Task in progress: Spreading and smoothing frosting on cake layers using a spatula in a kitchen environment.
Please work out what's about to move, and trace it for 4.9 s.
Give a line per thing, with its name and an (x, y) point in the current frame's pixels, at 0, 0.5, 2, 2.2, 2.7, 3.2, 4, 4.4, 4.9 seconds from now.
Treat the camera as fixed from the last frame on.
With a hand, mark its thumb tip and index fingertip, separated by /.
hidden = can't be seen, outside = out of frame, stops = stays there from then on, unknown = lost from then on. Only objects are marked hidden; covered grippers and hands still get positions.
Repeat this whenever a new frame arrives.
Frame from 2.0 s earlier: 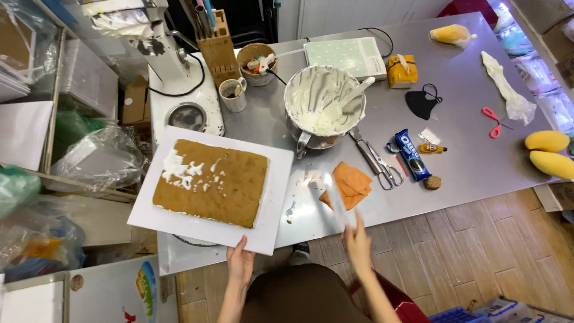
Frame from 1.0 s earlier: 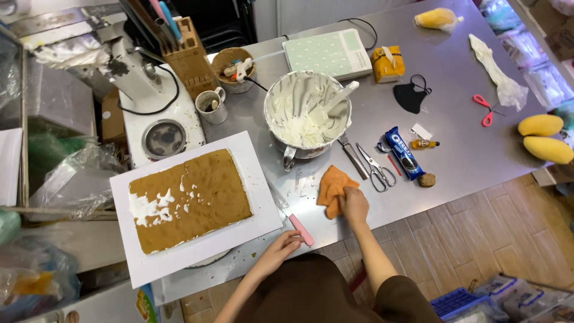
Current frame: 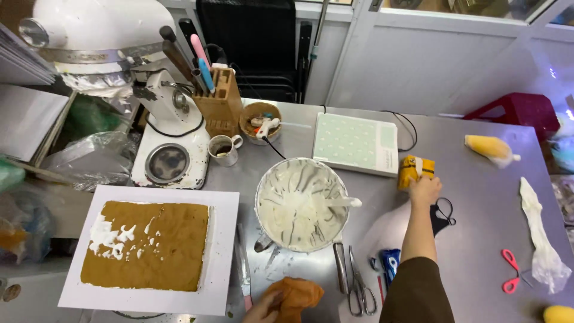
orange cloth: (292, 297) (290, 290) (280, 309) stops
beige paper tissue: (419, 168) (365, 192) (307, 207) (326, 213) (329, 244) (358, 232) (381, 219) (338, 217) (405, 215)
white plastic spatula: (339, 203) (339, 203) (304, 201) (307, 209) (325, 219) (336, 209) (333, 202) (317, 196) (318, 205)
left hand: (275, 311)/(282, 289) (278, 297)/(286, 279) (308, 217)/(302, 196) (308, 231)/(298, 208) (317, 241)/(317, 235) (324, 236)/(311, 206) (316, 216)/(298, 203) (313, 212)/(303, 210) (315, 218)/(301, 210)
right hand: (410, 178)/(422, 178) (386, 204)/(380, 196) (300, 220)/(310, 200) (315, 217)/(324, 200) (335, 263)/(332, 238) (337, 234)/(335, 212) (350, 208)/(358, 200) (312, 210)/(325, 196) (389, 211)/(412, 205)

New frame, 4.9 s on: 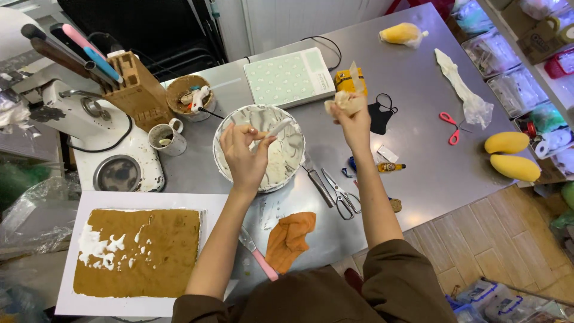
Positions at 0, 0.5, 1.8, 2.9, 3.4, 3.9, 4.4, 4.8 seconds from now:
beige paper tissue: (346, 103) (308, 144) (308, 144) (308, 144) hidden hidden hidden hidden
white plastic spatula: (274, 131) (275, 132) (278, 143) (260, 134) (328, 129) (324, 143) (316, 203) (314, 185)
metal mixing bowl: (259, 149) (259, 149) (259, 149) (260, 149) (271, 150) (289, 162) (300, 169) (277, 149)
left hand: (271, 134)/(255, 132) (274, 137)/(262, 132) (273, 144)/(260, 140) (258, 193)/(239, 184) (263, 194)/(250, 186) (275, 200)/(265, 196) (275, 208)/(277, 206) (269, 193)/(257, 193)
right hand: (333, 107)/(350, 94) (390, 220)/(400, 198) (343, 299)/(339, 287) (299, 116)/(274, 113) (383, 134)/(356, 122) (348, 137)/(343, 134) (333, 208)/(319, 212) (344, 223)/(329, 204)

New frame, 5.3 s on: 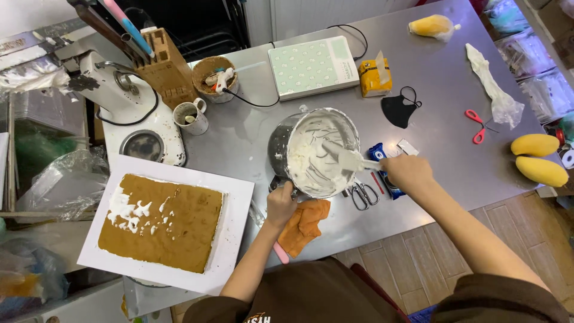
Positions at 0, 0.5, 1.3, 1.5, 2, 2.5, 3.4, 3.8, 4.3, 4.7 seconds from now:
white plastic spatula: (357, 162) (381, 145) (291, 177) (257, 176) (229, 153) (287, 148) (289, 154) (294, 150) (296, 161) (296, 166)
metal mixing bowl: (317, 153) (312, 142) (300, 133) (314, 129) (299, 148) (309, 163) (298, 162) (299, 159) (298, 160) (301, 171)
left hand: (296, 193)/(291, 189) (291, 181)/(285, 175) (292, 173)/(284, 169) (292, 173)/(289, 174) (284, 191)/(274, 184) (286, 203)/(278, 188) (288, 216)/(259, 196) (294, 223)/(250, 190) (289, 215)/(241, 182) (270, 214)/(237, 186)
right hand: (389, 175)/(382, 170) (400, 167)/(395, 162) (307, 203)/(304, 192) (271, 210)/(268, 196) (276, 185)/(262, 166) (305, 160)/(300, 153) (294, 163)/(292, 162) (302, 162)/(302, 159) (303, 161)/(308, 161) (309, 170)/(309, 168)

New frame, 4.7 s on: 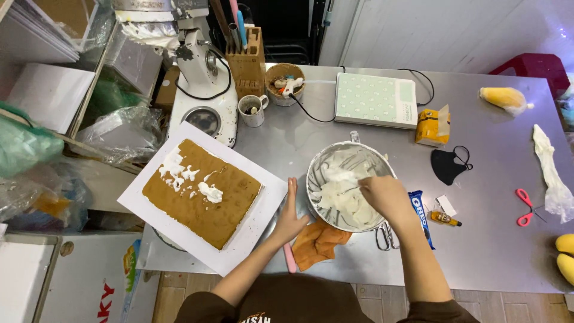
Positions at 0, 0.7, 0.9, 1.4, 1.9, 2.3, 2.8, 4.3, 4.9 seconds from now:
white plastic spatula: (346, 180) (353, 181) (348, 188) (359, 176) (359, 171) (354, 176) (360, 183) (327, 141) (218, 144)
metal mixing bowl: (351, 187) (354, 188) (359, 189) (357, 189) (366, 190) (372, 191) (370, 183) (306, 150) (127, 149)
left hand: (307, 216)/(288, 179) (312, 220)/(295, 178) (313, 233)/(298, 188) (316, 220)/(300, 179) (321, 224)/(309, 184) (329, 251)/(319, 207) (314, 211)/(304, 174) (254, 96)/(246, 114) (129, 139)/(104, 156)
right hand: (358, 189)/(357, 187) (360, 191)/(361, 191) (359, 188)/(360, 188) (363, 189)/(364, 186) (367, 179)/(371, 178) (367, 187)/(370, 182) (370, 187)/(371, 184) (351, 160)/(338, 139) (214, 159)/(211, 152)

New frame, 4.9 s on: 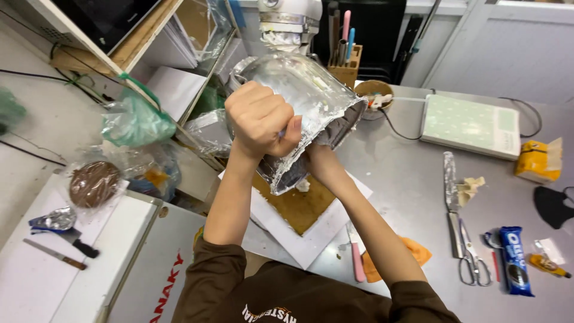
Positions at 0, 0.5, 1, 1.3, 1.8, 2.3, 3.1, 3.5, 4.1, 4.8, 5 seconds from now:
white plastic spatula: (328, 137) (249, 129) (272, 147) (278, 114) (295, 158) (293, 138) (304, 112) (289, 169) (327, 188) (243, 138) (235, 137)
metal mixing bowl: (303, 117) (234, 107) (188, 119) (207, 109) (203, 88) (205, 100) (225, 113) (232, 107) (193, 117) (221, 156) (225, 155)
left hand: (301, 111)/(276, 122) (205, 75)/(189, 88) (154, 89)/(151, 102) (193, 93)/(174, 99) (196, 63)/(173, 64) (179, 64)/(168, 71) (183, 67)/(183, 78) (221, 80)/(204, 85) (156, 86)/(149, 99) (153, 128)/(172, 122) (149, 124)/(170, 115)
right hand: (305, 156)/(304, 150) (265, 145)/(257, 135) (308, 174)/(304, 158) (309, 137)/(306, 128) (331, 170)/(325, 162) (341, 165)/(321, 147) (370, 134)/(339, 114) (315, 185)/(305, 169) (369, 215)/(368, 202) (259, 143)/(252, 136) (276, 154)/(252, 139)

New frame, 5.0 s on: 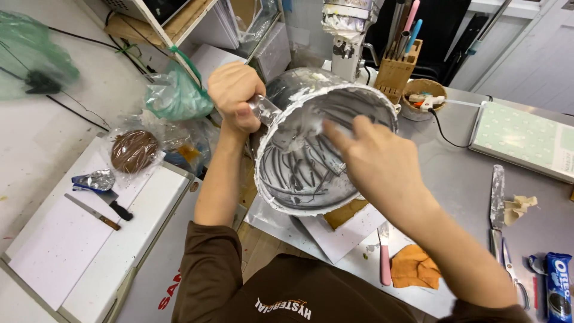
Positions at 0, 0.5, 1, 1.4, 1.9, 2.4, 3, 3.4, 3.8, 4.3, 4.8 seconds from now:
white plastic spatula: (307, 127) (317, 127) (330, 113) (325, 115) (318, 118) (372, 173) (304, 159) (358, 123) (308, 171) (368, 184) (375, 170)
metal mixing bowl: (323, 144) (335, 134) (325, 132) (333, 130) (294, 118) (289, 124) (314, 137) (304, 132) (306, 130) (277, 118) (325, 148)
left hand: (252, 103)/(256, 97) (285, 100)/(280, 91) (285, 112)/(279, 102) (296, 123)/(290, 111) (245, 83)/(240, 82) (229, 86)/(229, 90) (289, 123)/(270, 111) (289, 108)/(265, 103) (287, 106)/(265, 105) (200, 88)/(207, 96) (260, 100)/(255, 109)
right hand: (348, 149)/(324, 131) (344, 152)/(328, 131) (352, 133)/(338, 113) (328, 134)/(331, 133) (355, 151)/(346, 141) (395, 199)/(392, 190) (316, 158)/(314, 164) (389, 153)/(383, 145) (324, 198)/(307, 203) (386, 211)/(388, 211) (432, 207)/(438, 198)

